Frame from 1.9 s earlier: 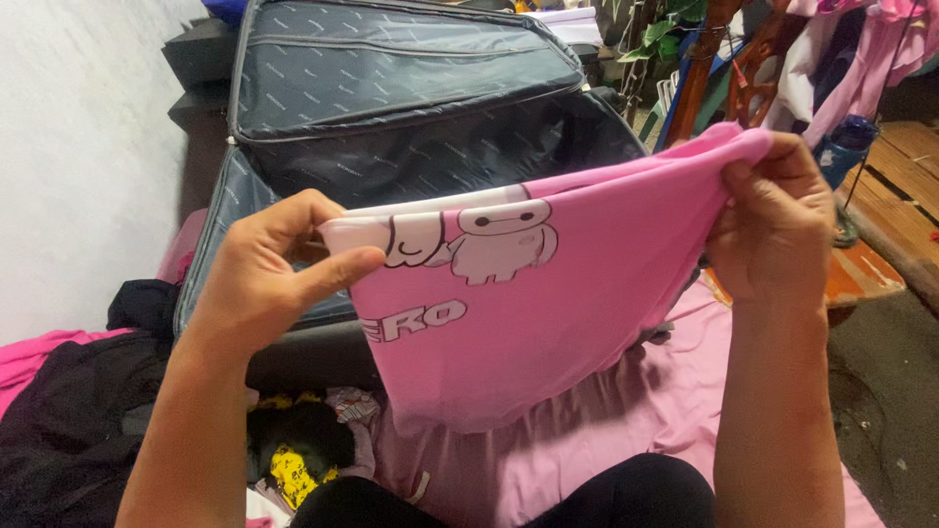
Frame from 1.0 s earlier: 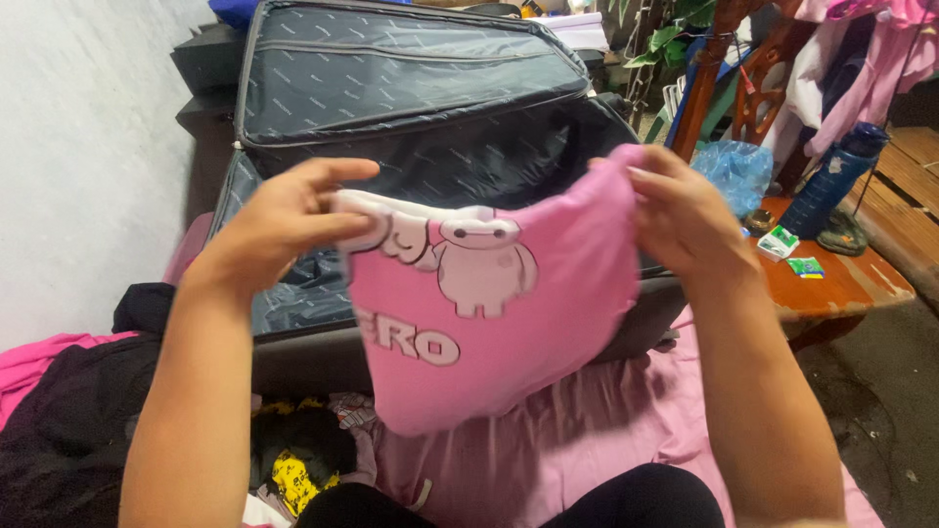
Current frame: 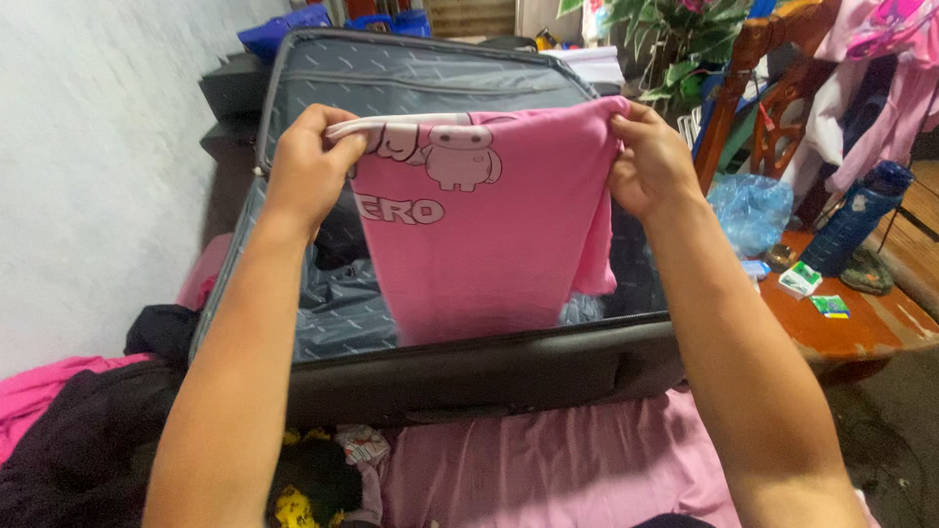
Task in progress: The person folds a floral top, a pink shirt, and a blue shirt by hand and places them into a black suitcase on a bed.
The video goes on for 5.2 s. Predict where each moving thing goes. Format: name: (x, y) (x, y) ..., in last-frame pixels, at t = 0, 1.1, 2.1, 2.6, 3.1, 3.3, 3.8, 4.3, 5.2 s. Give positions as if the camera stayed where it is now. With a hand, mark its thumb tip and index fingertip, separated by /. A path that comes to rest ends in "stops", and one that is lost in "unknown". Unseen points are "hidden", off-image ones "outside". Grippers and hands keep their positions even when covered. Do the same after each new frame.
pink cartoon-print shirt: (484, 235) (464, 348) (460, 355) (462, 355) (471, 378) (471, 381) (459, 362) (455, 349) (465, 359)
left hand: (361, 146)/(360, 127) (563, 363)/(547, 344) (526, 366)/(535, 318) (529, 364)/(545, 325) (510, 325)/(513, 280) (513, 321)/(519, 273) (536, 341)/(549, 303) (575, 343)/(563, 292) (567, 368)/(551, 326)
right hand: (618, 116)/(614, 102) (576, 350)/(589, 338) (568, 334)/(588, 336) (597, 343)/(580, 338) (540, 342)/(527, 316) (530, 357)/(519, 343) (515, 389)/(510, 372) (571, 338)/(584, 323) (615, 332)/(599, 325)

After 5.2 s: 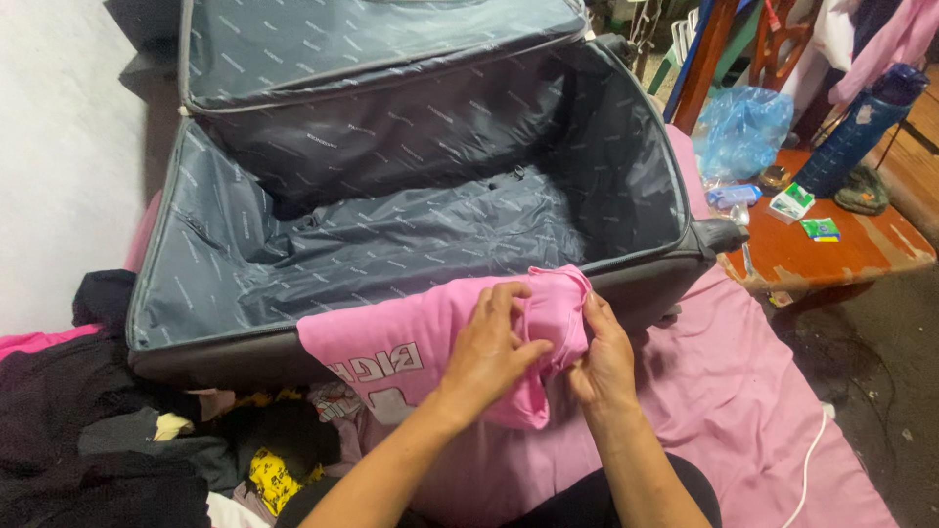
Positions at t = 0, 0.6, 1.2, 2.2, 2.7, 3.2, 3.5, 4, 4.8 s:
left hand: (542, 340)/(524, 294) (494, 302)/(503, 277) (523, 281)/(529, 241) (467, 403)/(462, 375) (505, 397)/(518, 378) (493, 415)/(519, 370) (438, 418)/(453, 385) (344, 381)/(344, 357) (337, 405)/(344, 381)
right hand: (596, 295)/(579, 287) (563, 277)/(551, 265) (515, 346)/(506, 337) (537, 394)/(528, 378) (534, 371)/(536, 361) (533, 386)/(577, 348) (539, 401)/(530, 382) (571, 319)/(584, 306) (532, 372)/(526, 347)

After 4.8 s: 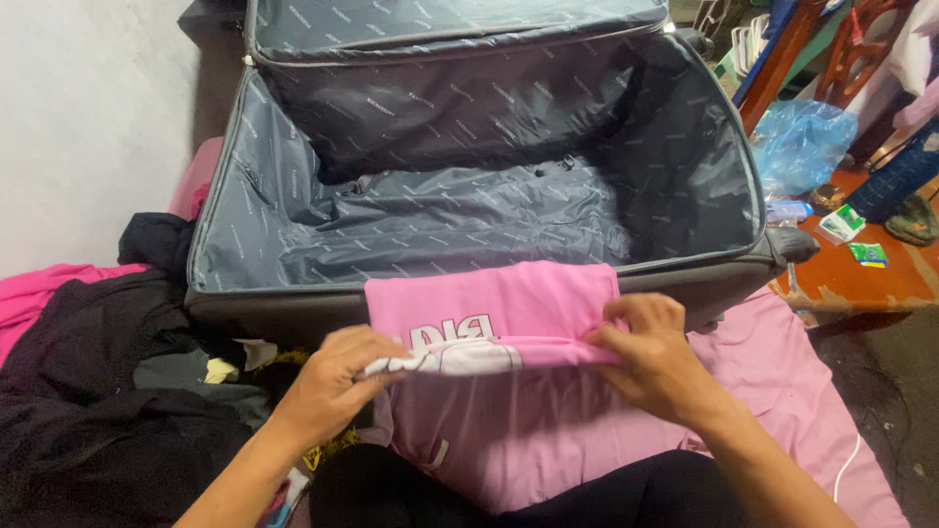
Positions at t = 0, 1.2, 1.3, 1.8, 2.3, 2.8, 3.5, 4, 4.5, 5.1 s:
pink cartoon-print shirt: (496, 320) (486, 301) (498, 296) (501, 301) (495, 297) (501, 301) (494, 299) (500, 297) (502, 302) (509, 295)
left hand: (396, 371)/(405, 349) (411, 302)/(404, 286) (443, 299)/(443, 277) (495, 329)/(488, 304) (496, 335)/(477, 288) (497, 326)/(487, 304) (487, 334)/(483, 278) (491, 328)/(485, 292) (482, 340)/(490, 287) (498, 334)/(493, 272)
right hand: (592, 364)/(590, 339) (571, 276)/(574, 272) (571, 270)/(575, 264) (543, 319)/(543, 286) (532, 293)/(538, 286) (517, 329)/(522, 304) (528, 322)/(519, 291) (520, 339)/(519, 305) (539, 322)/(528, 295) (539, 318)/(535, 283)

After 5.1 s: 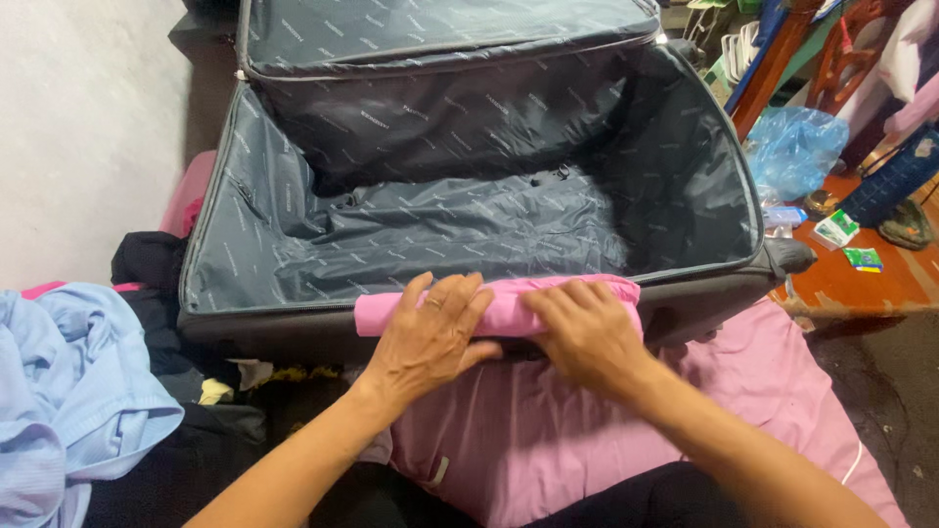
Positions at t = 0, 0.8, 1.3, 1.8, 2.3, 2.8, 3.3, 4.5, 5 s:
pink cartoon-print shirt: (502, 308) (508, 302) (506, 298) (532, 313) (502, 275) (454, 339) (470, 325) (367, 298) (367, 298)
light blue shirt: (73, 384) (73, 384) (73, 384) (73, 384) (73, 384) (73, 384) (73, 384) (419, 288) (624, 418)
left hand: (491, 348)/(485, 285) (498, 314)/(490, 271) (492, 286)/(466, 269) (463, 308)/(458, 281) (449, 273)/(445, 246) (386, 311)/(394, 306) (409, 286)/(404, 265) (398, 264)/(371, 245) (545, 222)/(527, 224)
right hand: (532, 330)/(528, 295) (552, 341)/(537, 282) (536, 315)/(548, 276) (587, 278)/(584, 283) (555, 312)/(526, 289) (491, 350)/(496, 319) (538, 343)/(526, 304) (463, 305)/(475, 244) (554, 240)/(541, 248)

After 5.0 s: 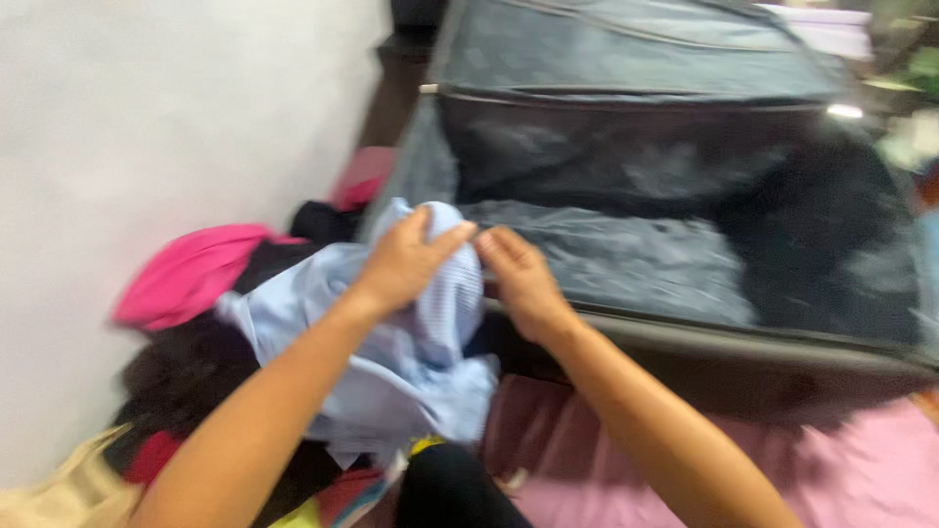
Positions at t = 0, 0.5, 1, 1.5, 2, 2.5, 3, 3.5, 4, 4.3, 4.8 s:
light blue shirt: (396, 337) (568, 313) (554, 333) (525, 313) (503, 323) (495, 324) (488, 316) (456, 324) (473, 344) (485, 344) (443, 366)
left hand: (466, 228)/(454, 231) (517, 167)/(507, 164) (524, 336)/(507, 304) (510, 380)/(504, 321) (488, 318)/(487, 302) (468, 280)/(461, 277) (459, 322)/(461, 322) (458, 284)/(438, 266) (476, 295)/(471, 258) (447, 277)/(462, 250) (397, 299)/(397, 284)
right hand: (482, 245)/(472, 254) (555, 278)/(542, 281) (626, 225)/(579, 218) (638, 212)/(572, 207) (549, 293)/(526, 253) (513, 302)/(503, 282) (592, 239)/(576, 234) (540, 280)/(527, 273) (535, 296)/(527, 270) (553, 268)/(548, 245) (467, 320)/(472, 275)

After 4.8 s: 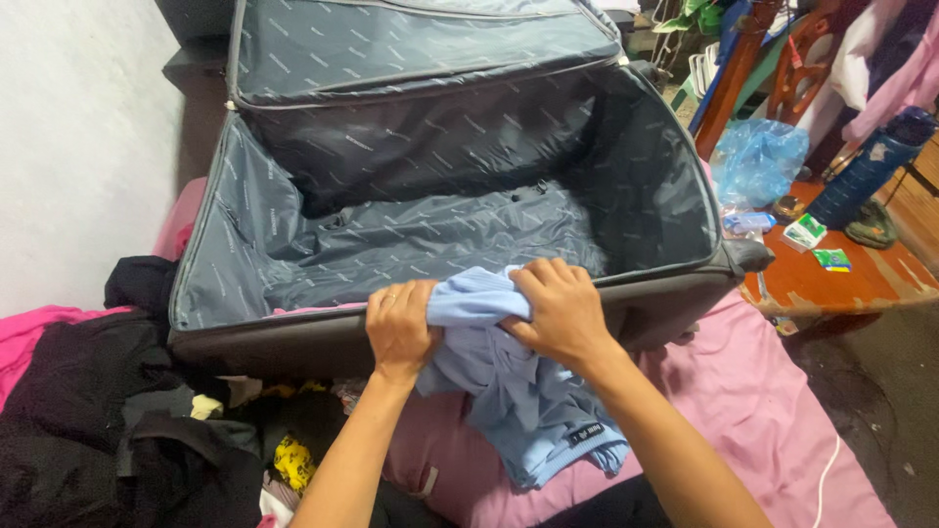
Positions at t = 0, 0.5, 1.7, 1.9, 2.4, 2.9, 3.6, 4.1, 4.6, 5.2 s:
light blue shirt: (506, 367) (485, 356) (492, 357) (494, 357) (502, 344) (501, 341) (495, 353) (490, 354) (480, 365) (486, 366)
left hand: (438, 297)/(438, 282) (448, 270)/(440, 266) (439, 289)/(434, 281) (439, 276)/(443, 261) (461, 243)/(467, 241) (476, 274)/(492, 265) (469, 284)/(478, 268) (457, 285)/(469, 267) (446, 307)/(461, 277) (454, 295)/(463, 267)
right hand: (506, 320)/(513, 275) (491, 299)/(518, 273) (528, 262)/(528, 250) (531, 256)/(530, 246) (536, 283)/(525, 264) (538, 261)/(521, 226) (519, 293)/(510, 274) (516, 295)/(507, 273) (503, 316)/(489, 283) (508, 322)/(495, 292)

